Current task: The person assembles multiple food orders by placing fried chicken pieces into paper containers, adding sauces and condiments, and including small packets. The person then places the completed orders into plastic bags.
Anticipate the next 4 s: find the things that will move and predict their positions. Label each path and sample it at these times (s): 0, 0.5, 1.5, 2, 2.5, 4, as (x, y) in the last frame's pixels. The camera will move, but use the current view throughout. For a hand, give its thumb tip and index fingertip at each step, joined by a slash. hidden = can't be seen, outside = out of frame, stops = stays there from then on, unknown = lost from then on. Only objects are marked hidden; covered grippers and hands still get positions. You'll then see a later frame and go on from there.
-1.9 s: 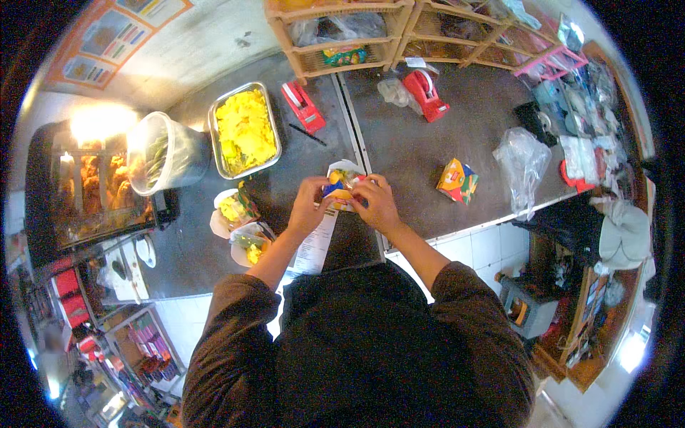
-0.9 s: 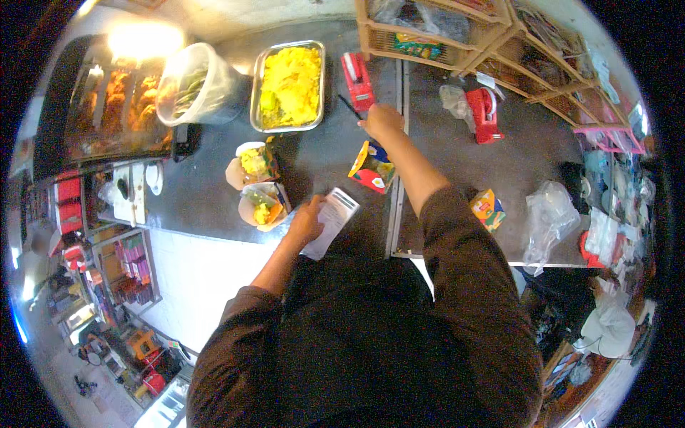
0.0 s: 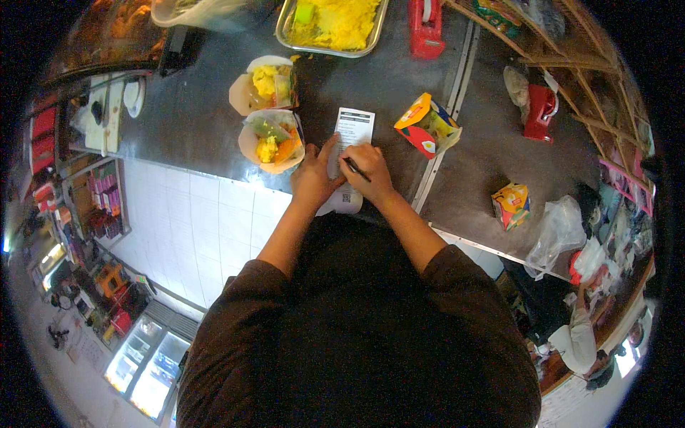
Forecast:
black pen: (358, 169) (365, 174) (353, 116) hidden hidden hidden
left hand: (343, 179)/(334, 136) (342, 186)/(335, 136) (348, 177)/(336, 136) (424, 136)/(430, 105) (425, 125)/(428, 104) (420, 148)/(418, 140)
right hand: (345, 159)/(349, 155) (347, 168)/(348, 165) (453, 162)/(466, 138) (435, 146)/(451, 127) (431, 146)/(442, 120) (444, 133)/(447, 132)

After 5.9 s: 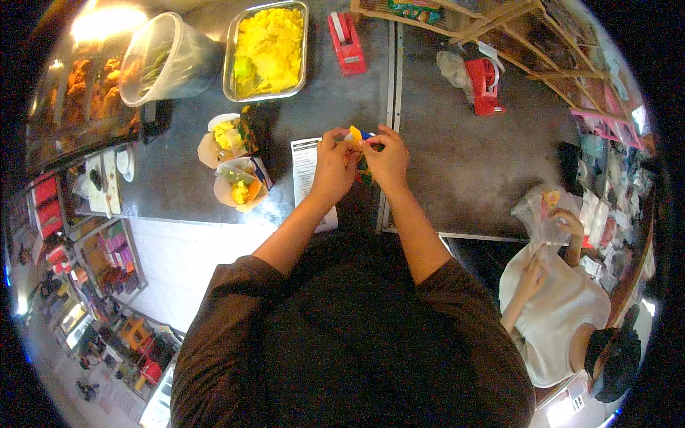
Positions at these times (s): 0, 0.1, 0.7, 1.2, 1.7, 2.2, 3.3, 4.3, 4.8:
colorful paper food box: (361, 150) (361, 149) (362, 158) (356, 155) (475, 159) (475, 159) hidden hidden hidden
colorful paper food box: (242, 183) (242, 183) (242, 183) (242, 183) (266, 177) (352, 147) (349, 150) stops
left hand: (354, 153)/(353, 148) (353, 153)/(353, 149) (355, 153)/(350, 126) (333, 171)/(328, 143) (243, 186)/(252, 184) (337, 176)/(342, 144) (332, 153)/(351, 135) (338, 155)/(338, 142) (338, 153)/(337, 141)
right hand: (367, 142)/(373, 140) (366, 143)/(371, 144) (377, 150)/(375, 131) (365, 157)/(372, 132) (351, 188)/(353, 152) (355, 192)/(365, 153) (355, 165)/(366, 148) (355, 172)/(357, 162) (354, 158)/(359, 153)

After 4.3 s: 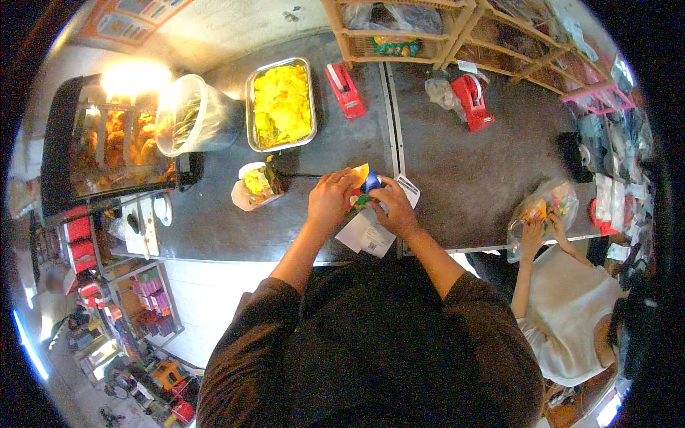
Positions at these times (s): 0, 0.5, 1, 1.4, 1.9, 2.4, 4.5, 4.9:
colorful paper food box: (257, 185) (257, 185) (257, 185) (257, 185) (257, 185) (257, 185) (361, 172) (361, 174)
left hand: (354, 190)/(352, 178) (353, 188)/(351, 177) (349, 189)/(347, 176) (356, 187)/(353, 175) (352, 190)/(352, 183) (353, 189)/(352, 184) (356, 188)/(342, 156) (352, 188)/(359, 164)
right hand: (371, 204)/(372, 195) (367, 191)/(372, 187) (367, 192)/(370, 186) (363, 191)/(368, 186) (365, 190)/(373, 183) (360, 181)/(367, 167) (372, 179)/(383, 163) (368, 191)/(376, 183)

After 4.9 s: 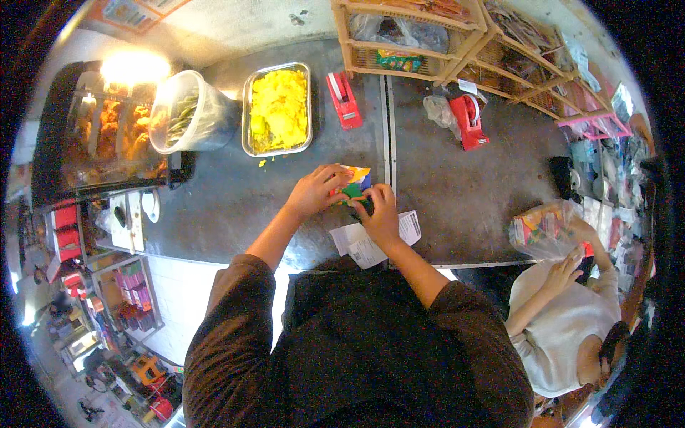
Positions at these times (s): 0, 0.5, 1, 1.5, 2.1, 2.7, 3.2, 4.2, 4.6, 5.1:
colorful paper food box: (352, 185) (349, 184) (349, 188) (346, 192) (347, 192) (348, 192) (348, 190) (483, 184) stops
black pen: (297, 183) (297, 183) (297, 183) (297, 183) (297, 183) (297, 183) (297, 183) (297, 183) (375, 228) (495, 246)
long printed order receipt: (370, 241) (370, 241) (370, 241) (370, 241) (370, 241) (370, 241) (370, 241) (370, 241) (377, 240) (505, 209)
left hand: (343, 200)/(352, 176) (339, 196)/(347, 185) (333, 191)/(345, 180) (338, 195)/(340, 185) (341, 193)/(343, 186) (338, 191)/(337, 188) (342, 190)/(342, 186) (336, 219)/(342, 212) (338, 212)/(339, 206) (335, 201)/(331, 195)
right hand: (358, 204)/(367, 196) (358, 196)/(362, 192) (356, 195)/(361, 194) (352, 197)/(357, 196) (350, 196)/(354, 195) (352, 194)/(356, 193) (350, 184)/(354, 188) (425, 205)/(441, 184) (401, 223)/(401, 216) (443, 190)/(450, 177)

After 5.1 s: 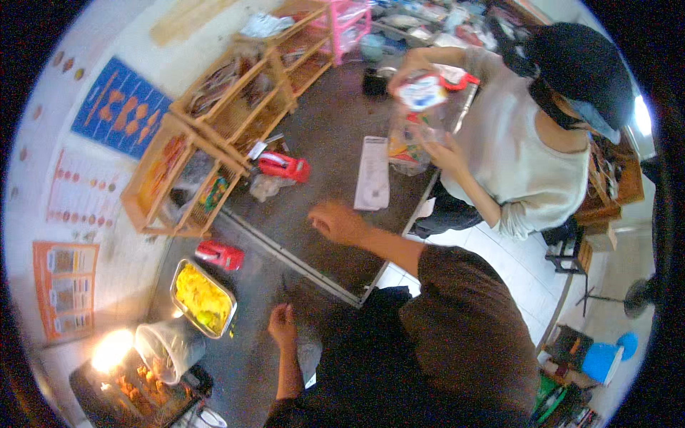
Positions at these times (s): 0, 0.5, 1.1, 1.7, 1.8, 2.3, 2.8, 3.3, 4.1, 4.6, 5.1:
clear plastic glove: (268, 186) (268, 186) (242, 252) outside outside outside outside outside (159, 427) stops
white printer paper slip: hidden hidden hidden hidden hidden hidden outside outside (174, 418) outside outside
left hand: (289, 308)/(284, 307) (301, 315)/(297, 309) (356, 404)/(357, 403) outside outside outside outside outside outside outside outside
right hand: (317, 227)/(311, 215) (326, 227)/(322, 220) (245, 277)/(244, 273) outside outside outside outside outside (158, 414)/(160, 409) (145, 427)/(150, 426) outside

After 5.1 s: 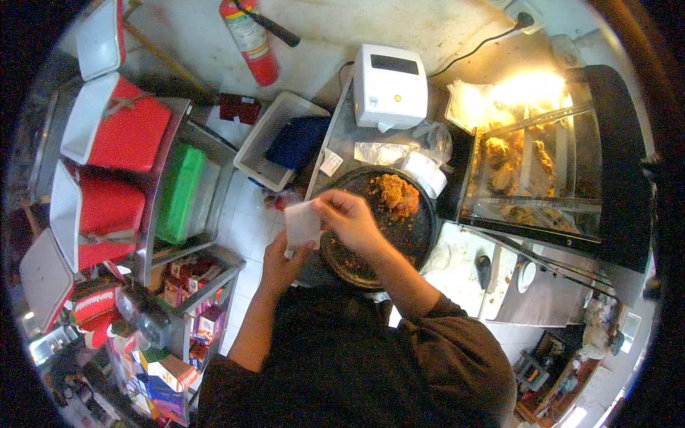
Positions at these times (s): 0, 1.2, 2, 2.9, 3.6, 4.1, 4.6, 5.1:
white printer paper slip: (303, 225) (285, 293) (241, 302) (332, 377) hidden hidden hidden outside
left hand: (308, 247)/(297, 228) (280, 286)/(281, 282) (243, 307)/(255, 296) (310, 368)/(312, 356) (390, 360)/(387, 351) (479, 385)/(481, 380) (443, 419)/(442, 415) (465, 408)/(464, 404)
right hand: (322, 201)/(320, 200) (307, 206)/(304, 198) (254, 317)/(249, 308) (328, 388)/(332, 375) (417, 415)/(416, 416) outside outside/(356, 427) outside

